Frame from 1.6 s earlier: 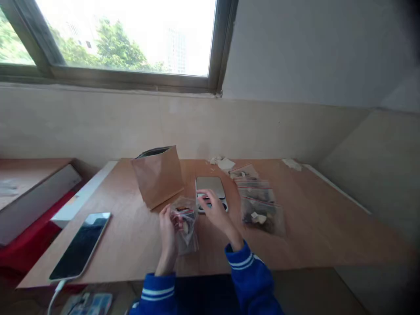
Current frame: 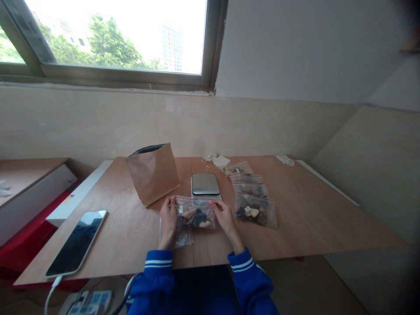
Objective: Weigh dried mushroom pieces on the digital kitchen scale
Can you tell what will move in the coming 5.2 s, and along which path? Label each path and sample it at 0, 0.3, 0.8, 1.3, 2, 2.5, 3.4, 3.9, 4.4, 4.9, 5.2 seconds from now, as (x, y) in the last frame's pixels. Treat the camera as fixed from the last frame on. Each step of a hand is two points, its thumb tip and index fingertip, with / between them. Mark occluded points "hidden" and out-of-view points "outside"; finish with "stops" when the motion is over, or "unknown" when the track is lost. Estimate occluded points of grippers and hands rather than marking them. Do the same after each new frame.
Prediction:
left hand: (175, 196)/(178, 204) (177, 199)/(179, 207) (184, 202)/(185, 205) (181, 201)/(182, 202) (182, 202)/(182, 205) (186, 204)/(186, 208) stops
right hand: (210, 202)/(206, 204) (216, 200)/(209, 201) (221, 201)/(216, 201) (220, 202)/(217, 200) (220, 202)/(218, 202) (219, 202)/(218, 201) (218, 203)/(216, 203) (215, 204)/(214, 204) (214, 204)/(211, 203) stops

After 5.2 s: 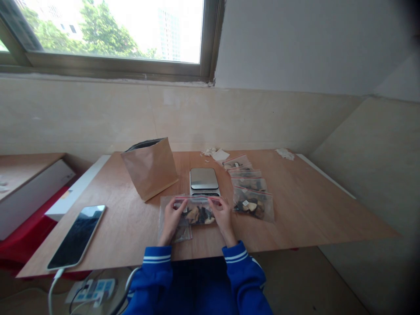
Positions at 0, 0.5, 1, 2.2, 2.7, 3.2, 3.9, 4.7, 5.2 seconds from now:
clear zip bag of dried ingredients: (199, 212) (199, 212) (199, 212) (198, 216) stops
right hand: (210, 200)/(209, 198) (210, 200)/(209, 199) (211, 200)/(209, 200) (206, 204)/(205, 203) (209, 201)/(209, 198) (197, 202)/(195, 207) (197, 204)/(195, 208) (205, 202)/(201, 208) (210, 204)/(207, 208)

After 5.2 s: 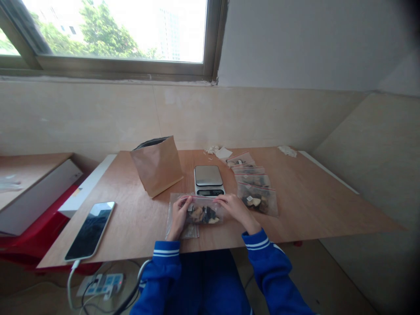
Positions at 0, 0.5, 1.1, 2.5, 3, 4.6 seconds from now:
clear zip bag of dried ingredients: (204, 212) (205, 210) (204, 212) (257, 190) (253, 191) (253, 191)
brown paper pouch with red label: (158, 166) (158, 166) (158, 166) (161, 167) (175, 183) (176, 184)
left hand: (192, 197)/(195, 199) (183, 195)/(190, 204) (183, 195)/(193, 203) (150, 154)/(148, 148) (178, 198)/(174, 190) (177, 202)/(178, 198)
right hand: (215, 200)/(212, 204) (223, 199)/(217, 205) (223, 204)/(219, 199) (234, 187)/(241, 175) (179, 206)/(181, 185) (163, 192)/(161, 189)

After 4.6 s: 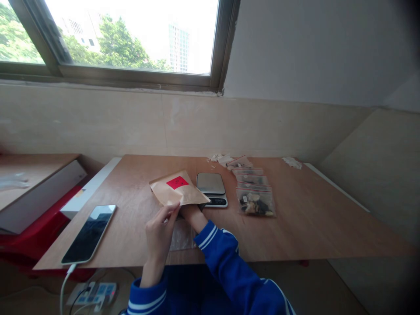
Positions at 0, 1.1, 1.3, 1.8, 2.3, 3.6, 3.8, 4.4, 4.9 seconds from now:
brown paper pouch with red label: (178, 191) (178, 185) (176, 184) (175, 182) (174, 183) stops
handful of dried mushroom pieces: hidden (189, 201) (194, 194) (211, 179) stops
left hand: (179, 209)/(179, 205) (173, 195)/(175, 193) (171, 188)/(172, 188) (158, 186)/(156, 184) (159, 187)/(158, 185) (162, 190)/(161, 187) (166, 190)/(165, 188) (168, 198)/(168, 195) (164, 194)/(164, 192)
right hand: (164, 198)/(162, 195) (185, 201)/(178, 195) (201, 189)/(196, 185) (213, 172)/(210, 172) (217, 171)/(214, 170) (222, 173)/(216, 173) (200, 191)/(190, 194) unknown

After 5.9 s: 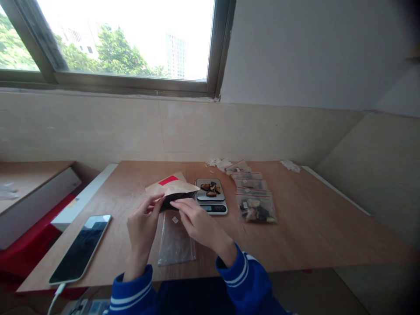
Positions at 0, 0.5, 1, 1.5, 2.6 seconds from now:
brown paper pouch with red label: (172, 189) (172, 199) (172, 195) (168, 186) (169, 187)
left hand: (163, 199)/(162, 196) (161, 222)/(164, 217) (165, 213)/(166, 207) (156, 197)/(156, 192) (160, 199)/(160, 193)

